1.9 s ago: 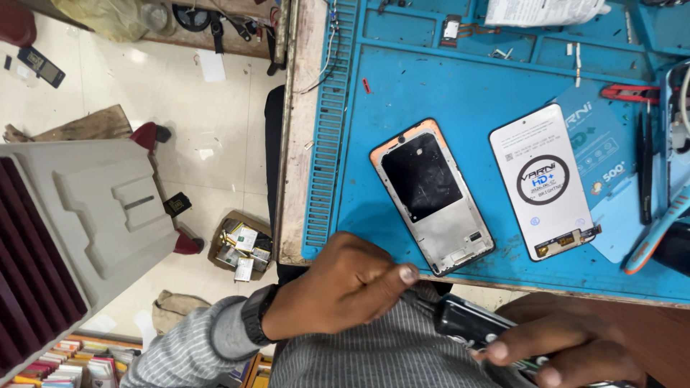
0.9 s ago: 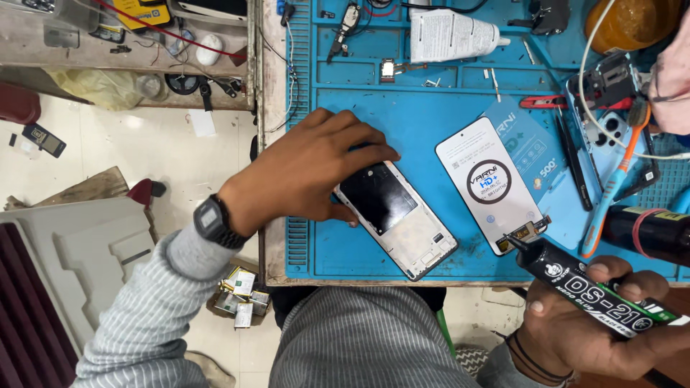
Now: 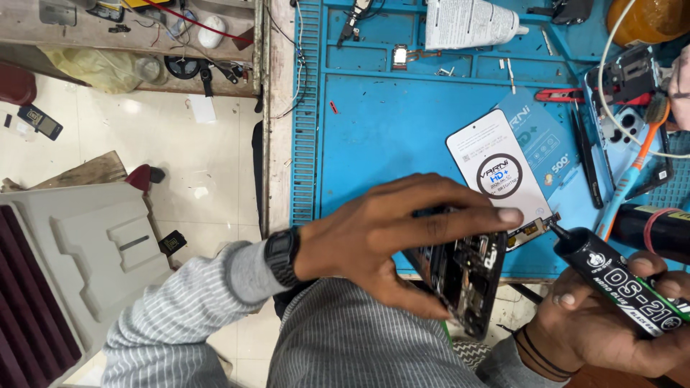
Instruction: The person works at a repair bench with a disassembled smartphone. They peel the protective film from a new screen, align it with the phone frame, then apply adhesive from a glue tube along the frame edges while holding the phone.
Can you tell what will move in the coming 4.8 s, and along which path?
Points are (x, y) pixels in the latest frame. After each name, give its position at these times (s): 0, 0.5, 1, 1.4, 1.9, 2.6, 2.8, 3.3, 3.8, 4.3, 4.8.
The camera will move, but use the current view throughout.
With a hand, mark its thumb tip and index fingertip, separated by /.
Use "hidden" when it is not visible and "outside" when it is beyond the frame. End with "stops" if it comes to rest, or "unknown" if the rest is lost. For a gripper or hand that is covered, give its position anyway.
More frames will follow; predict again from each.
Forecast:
smartphone frame with orange top: (458, 264) (378, 218) (386, 267) (385, 277) (385, 290) (386, 289) (387, 288) (389, 288) (389, 292) stops
black OS-210 glue tube: (631, 291) (618, 279) (552, 285) (548, 307) (522, 308) (523, 305) (516, 306) (521, 305) (521, 307) (525, 309) (508, 312)
left hand: (445, 318)/(487, 212) (332, 174)/(404, 111) (317, 245)/(417, 172) (313, 228)/(421, 181) (317, 243)/(421, 204) (317, 251)/(422, 208) (317, 254)/(424, 206) (317, 249)/(426, 207) (321, 256)/(428, 206) (322, 260)/(428, 211) (327, 259)/(427, 211)
right hand: outside/(645, 293) (649, 283)/(676, 273) (637, 337)/(607, 294) (594, 329)/(583, 276) (551, 320)/(490, 307) (513, 269)/(558, 295) (498, 260)/(557, 298) (502, 276)/(555, 281) (508, 291)/(564, 297) (523, 272)/(554, 269) (557, 313)/(570, 295)

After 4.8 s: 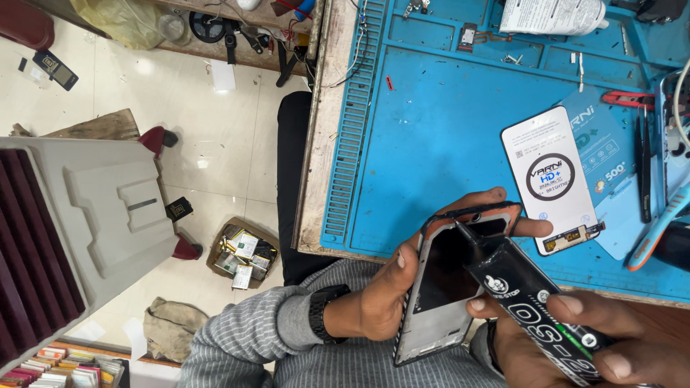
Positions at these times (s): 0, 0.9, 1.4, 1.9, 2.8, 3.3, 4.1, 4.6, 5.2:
smartphone frame with orange top: (448, 283) (449, 279) (450, 283) (446, 282) (447, 290) (449, 289) (451, 295) stops
black OS-210 glue tube: (534, 318) (529, 316) (529, 318) (527, 319) (504, 328) (520, 323) (516, 328) (517, 329) (512, 336)
left hand: (398, 237)/(498, 201) (403, 233)/(498, 201) (404, 236)/(501, 198) (400, 234)/(495, 199) (405, 245)/(503, 203) (405, 244)/(502, 211) (408, 248)/(510, 212) stops
right hand: (588, 325)/(603, 308) (579, 326)/(576, 310) (573, 322)/(556, 299) (575, 330)/(584, 315) (547, 374)/(563, 359) (551, 371)/(579, 348) (519, 370)/(565, 346) (514, 368)/(561, 334) (510, 378)/(561, 363)

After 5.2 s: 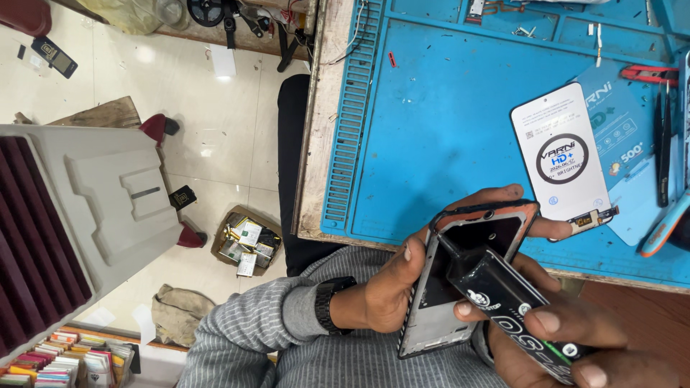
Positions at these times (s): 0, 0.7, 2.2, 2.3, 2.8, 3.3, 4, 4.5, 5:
smartphone frame with orange top: (456, 279) (455, 271) (434, 230) (431, 222) (412, 194) (406, 173) (402, 162) (410, 164) (426, 136)
black OS-210 glue tube: (515, 321) (504, 324) (475, 336) (473, 335) (470, 329) (469, 330) (464, 331) (460, 329) (516, 306)
left hand: (407, 230)/(517, 190) (404, 222)/(507, 182) (356, 175)/(461, 131) (350, 167)/(455, 123) (322, 145)/(426, 78) (317, 131)/(426, 68) (328, 123)/(422, 82) (347, 126)/(425, 94) (364, 71)/(464, 41)
right hand: (512, 364)/(568, 349) (501, 374)/(559, 354) (515, 372)/(517, 360) (514, 365)/(514, 354) (519, 349)/(516, 348) (521, 350)/(518, 354) (522, 356)/(516, 353) (513, 355)/(507, 348) (544, 312)/(531, 302)

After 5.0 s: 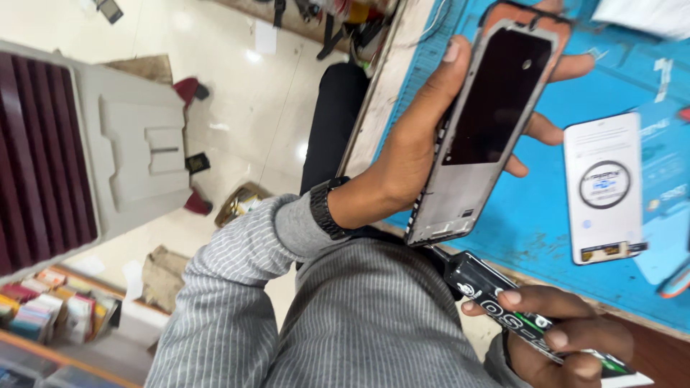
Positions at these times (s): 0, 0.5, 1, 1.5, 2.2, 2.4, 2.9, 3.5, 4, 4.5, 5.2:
smartphone frame with orange top: (487, 127) (537, 81) outside outside outside outside outside outside outside outside outside
black OS-210 glue tube: (528, 315) (602, 296) (675, 314) (635, 275) (630, 264) (627, 263) (630, 262) (640, 266) (648, 260) (666, 264) (677, 277)
left hand: (448, 51)/(544, 43) outside outside outside outside outside outside outside outside outside outside
right hand: (556, 324)/(544, 313) outside/(647, 302) outside outside/(679, 281) outside/(665, 267) outside/(661, 266) outside/(663, 269) outside/(674, 265) outside/(683, 259) outside outside

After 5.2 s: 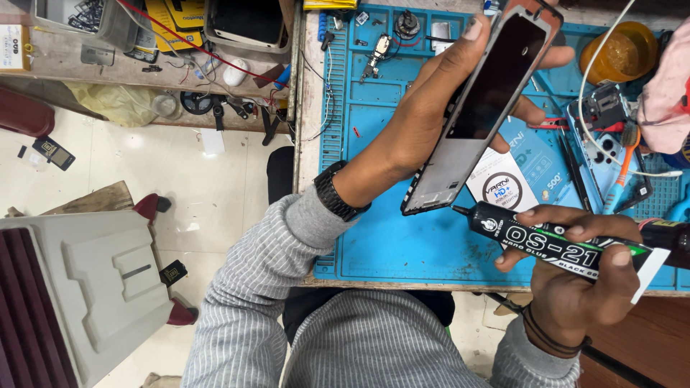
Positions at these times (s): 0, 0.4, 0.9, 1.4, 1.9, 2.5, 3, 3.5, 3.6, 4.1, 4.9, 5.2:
smartphone frame with orange top: (482, 110) (482, 112) (483, 117) (484, 120) (482, 122) (480, 121) (478, 121) (476, 121) (476, 121) (477, 122) (489, 163) (483, 171)
black OS-210 glue tube: (561, 246) (563, 251) (553, 252) (554, 254) (549, 254) (554, 254) (555, 251) (561, 250) (561, 249) (564, 249) (648, 225) (626, 213)
left hand: (466, 37)/(536, 25) (468, 41)/(535, 30) (459, 38)/(537, 27) (460, 39)/(537, 30) (458, 42)/(536, 38) (456, 45)/(532, 38) (453, 48)/(531, 41) (453, 47)/(531, 41) (453, 47)/(531, 41) (454, 49)/(530, 42) (479, 79)/(557, 80) (476, 80)/(558, 82)
right hand: (624, 245)/(574, 235) (636, 255)/(577, 243) (631, 254)/(566, 247) (627, 259)/(566, 250) (623, 259)/(562, 251) (626, 257)/(564, 249) (621, 257)/(563, 248) (626, 258)/(569, 247) (626, 258)/(571, 246) (631, 256)/(574, 244) outside (686, 265)/(667, 216)

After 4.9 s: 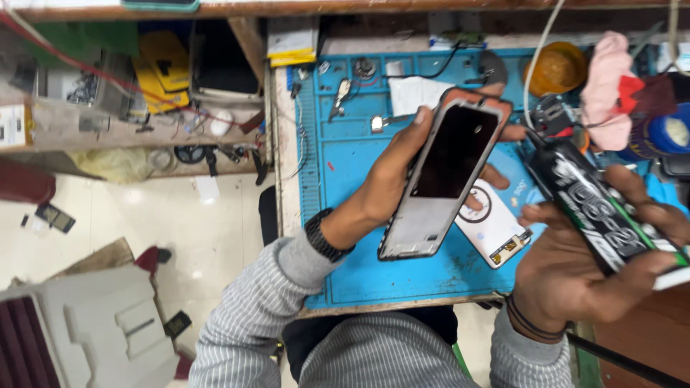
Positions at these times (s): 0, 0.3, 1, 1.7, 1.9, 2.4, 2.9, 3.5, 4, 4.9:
smartphone frame with orange top: (444, 176) (440, 183) (443, 188) (443, 190) (443, 192) (442, 191) (442, 193) (441, 190) stops
black OS-210 glue tube: (598, 213) (571, 204) (562, 208) (563, 209) (562, 210) (564, 210) (562, 212) (562, 207) (562, 204) (542, 212)
left hand: (417, 106)/(489, 98) (415, 107)/(491, 99) (419, 115)/(493, 105) (424, 118)/(492, 112) (423, 119)/(493, 110) (422, 119)/(499, 107) (421, 123)/(491, 114) (417, 119)/(489, 104) (419, 123)/(488, 98) (419, 134)/(480, 94)
right hand: (661, 262)/(636, 212) (628, 244)/(607, 202) (618, 249)/(598, 206) (619, 250)/(598, 206) (618, 244)/(597, 206) (620, 246)/(601, 209) (619, 243)/(600, 210) (616, 236)/(604, 209) (613, 231)/(606, 207) (581, 245)/(581, 218)

